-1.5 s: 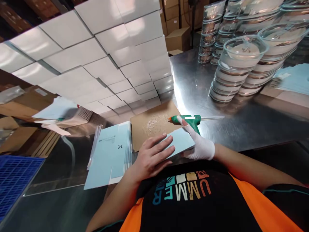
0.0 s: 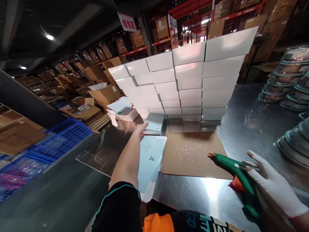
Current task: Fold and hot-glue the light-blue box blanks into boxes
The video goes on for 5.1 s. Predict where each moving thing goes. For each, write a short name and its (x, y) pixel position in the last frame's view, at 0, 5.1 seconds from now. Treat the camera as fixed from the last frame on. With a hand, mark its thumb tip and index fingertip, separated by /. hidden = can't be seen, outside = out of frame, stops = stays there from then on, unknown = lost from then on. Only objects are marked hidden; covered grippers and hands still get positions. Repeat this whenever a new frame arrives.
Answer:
light-blue box: (154, 124) (157, 133)
light-blue box: (149, 161) (226, 194)
left hand: (148, 122)/(146, 124) (248, 220)/(218, 178)
right hand: (245, 162)/(244, 151) outside

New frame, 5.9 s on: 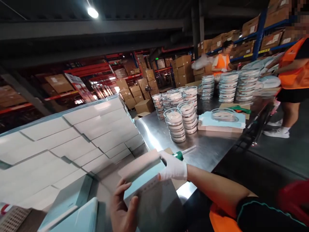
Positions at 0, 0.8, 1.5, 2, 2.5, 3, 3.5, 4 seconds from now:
light-blue box: (151, 193) (144, 180) (109, 166) (132, 166) (185, 130) (163, 144) (148, 174) (136, 194)
nested lidded glass containers: (173, 117) (173, 117) (171, 115) (168, 111) (201, 127) (195, 116) hidden hidden
nested lidded glass containers: (176, 128) (176, 128) (176, 128) (171, 121) (179, 130) (188, 139) stops
left hand: (133, 191)/(127, 184) (137, 194)/(135, 169) (87, 192)/(48, 191) (127, 194)/(117, 185) (180, 143)/(189, 143) (153, 169)/(141, 160) (150, 205)/(137, 195) (125, 199)/(118, 189)

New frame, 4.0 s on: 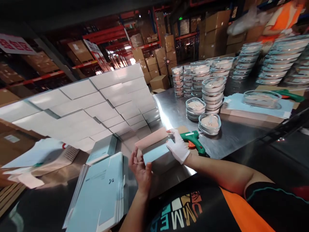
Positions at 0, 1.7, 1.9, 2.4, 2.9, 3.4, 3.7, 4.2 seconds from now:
light-blue box: (157, 158) (167, 152) (167, 153) (165, 156) (163, 156) (165, 158) (162, 156) (165, 158)
green hot glue gun: (193, 138) (176, 153) (178, 145) (181, 143) (184, 141) (173, 138) stops
left hand: (149, 160)/(142, 151) (162, 157)/(151, 150) (163, 158)/(152, 151) (159, 158)/(148, 152) (153, 160)/(145, 151) (154, 162)/(148, 155) (155, 166)/(150, 154) (158, 171)/(160, 158)
right hand: (165, 140)/(164, 132) (174, 158)/(178, 158) (177, 153)/(180, 153) unknown

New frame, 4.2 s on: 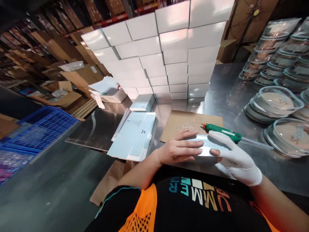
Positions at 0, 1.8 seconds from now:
light-blue box: (205, 150) (154, 103)
left hand: (192, 158)/(203, 148) (135, 128)/(127, 127)
right hand: (216, 153)/(211, 145) (201, 156)/(196, 149)

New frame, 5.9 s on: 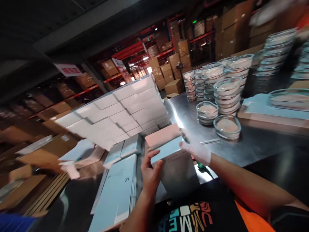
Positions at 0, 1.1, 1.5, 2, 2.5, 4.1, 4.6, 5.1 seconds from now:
light-blue box: (173, 164) (160, 140) (171, 160) (167, 169) (166, 166) (174, 160) (172, 157) (171, 158)
green hot glue gun: (201, 165) (201, 165) (201, 165) (201, 165) (201, 165) (211, 135) (198, 145) (194, 144)
nested lidded glass containers: (227, 128) (228, 127) (193, 153) (165, 165) hidden hidden hidden hidden
left hand: (159, 158)/(157, 153) (150, 158)/(138, 148) (171, 175)/(160, 159) (165, 182)/(158, 169) (163, 180)/(157, 170) (169, 159)/(165, 152) (162, 158)/(161, 152) (163, 162)/(155, 157)
right hand: (178, 140)/(175, 131) (233, 130)/(227, 128) (195, 141)/(195, 142) (180, 170)/(175, 155) (178, 149)/(177, 145) (202, 144)/(203, 147) (194, 138)/(194, 136) (179, 160)/(177, 148)

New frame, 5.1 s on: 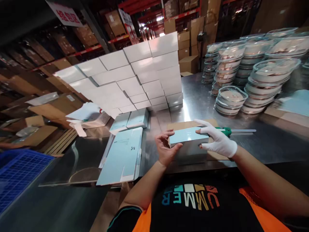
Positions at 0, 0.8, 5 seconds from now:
light-blue box: (188, 142) (173, 126) (151, 117)
light-blue box: (122, 155) (122, 155) (188, 133)
green hot glue gun: (222, 132) (222, 132) (212, 145)
left hand: (180, 144)/(169, 136) (168, 132)/(162, 125) (188, 140)/(177, 129)
right hand: (197, 146)/(196, 133) (193, 140)/(191, 131) (208, 146)/(210, 150)

